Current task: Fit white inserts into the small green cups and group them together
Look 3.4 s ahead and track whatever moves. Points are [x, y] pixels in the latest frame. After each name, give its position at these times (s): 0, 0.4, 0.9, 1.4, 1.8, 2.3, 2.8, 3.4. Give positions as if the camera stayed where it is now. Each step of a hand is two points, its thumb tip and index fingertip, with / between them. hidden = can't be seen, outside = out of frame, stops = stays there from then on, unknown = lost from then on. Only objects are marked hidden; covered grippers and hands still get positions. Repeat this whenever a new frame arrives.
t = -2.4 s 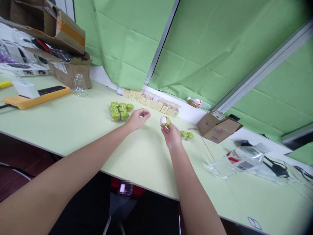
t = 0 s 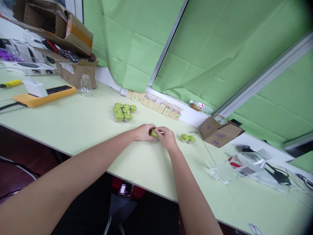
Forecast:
small green cup: [154, 133] [173, 138] [188, 142] stops
small green cup: [128, 116] [128, 116] [128, 116] [128, 115] [154, 135] [154, 133] [157, 136] [156, 137]
small clear plastic cover: [165, 139] [173, 142] [187, 146] stops
left hand: [156, 141]/[157, 134] [153, 128]/[155, 125] [147, 122]/[151, 119] [136, 118]/[142, 115] [157, 128]/[160, 123] [158, 141]/[159, 132] [152, 141]/[161, 128] [156, 143]/[160, 134]
right hand: [155, 131]/[153, 131] [176, 134]/[175, 136] [193, 137]/[195, 136] [164, 130]/[163, 129] [156, 132]/[154, 131] [156, 131]/[155, 131] [160, 132]/[157, 130] [157, 133]/[158, 135]

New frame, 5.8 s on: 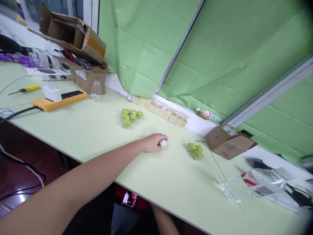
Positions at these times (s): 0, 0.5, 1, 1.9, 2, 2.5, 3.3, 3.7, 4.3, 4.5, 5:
white insert: [163, 142] [163, 142] [163, 143] [164, 139] [165, 140] [166, 139] hidden hidden hidden [172, 138] hidden
left hand: [160, 147]/[169, 141] [161, 146]/[169, 140] [161, 147]/[169, 140] [161, 143]/[169, 136] [162, 143]/[170, 137] [163, 144]/[171, 141] [163, 145]/[171, 140] [163, 143]/[172, 142] [165, 142]/[167, 136] [163, 141]/[167, 137] [162, 137]/[166, 136]

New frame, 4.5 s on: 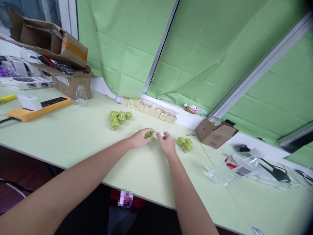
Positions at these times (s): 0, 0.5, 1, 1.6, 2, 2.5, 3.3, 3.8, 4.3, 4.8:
small green cup: [149, 134] [150, 135] [152, 132] [152, 132] [153, 132] [154, 131] [148, 128] [149, 131] stops
white insert: [160, 134] hidden hidden hidden hidden hidden [155, 139] stops
left hand: [151, 138]/[155, 133] [151, 134]/[155, 133] [152, 131]/[155, 129] [154, 132]/[156, 131] [154, 132]/[157, 131] [154, 128]/[157, 129] [146, 122]/[150, 126] [149, 124]/[152, 128] stops
right hand: [157, 134]/[159, 138] [155, 134]/[155, 136] [151, 135]/[147, 137] [151, 134]/[149, 136] [152, 134]/[150, 134] [152, 131]/[150, 133] [157, 131]/[158, 132] stops

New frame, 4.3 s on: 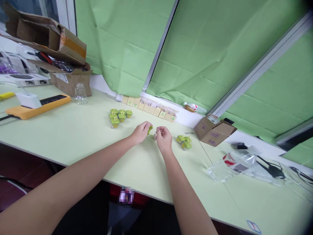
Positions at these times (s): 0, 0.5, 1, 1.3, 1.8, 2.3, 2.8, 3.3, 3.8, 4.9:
small green cup: [150, 129] [150, 130] [150, 130] [151, 131] [151, 129] [156, 128] stops
left hand: [150, 123]/[152, 127] [150, 124]/[153, 128] [151, 125]/[153, 129] [152, 125]/[153, 130] [153, 122]/[153, 129] [157, 128]/[154, 129] [157, 129]/[155, 128] [155, 128]/[154, 128] [154, 126]/[154, 127] [152, 125]/[151, 128]

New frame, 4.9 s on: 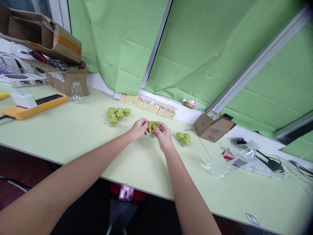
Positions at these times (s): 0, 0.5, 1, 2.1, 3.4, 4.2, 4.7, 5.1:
small green cup: [154, 125] [154, 126] [153, 125] [148, 122] [149, 123] stops

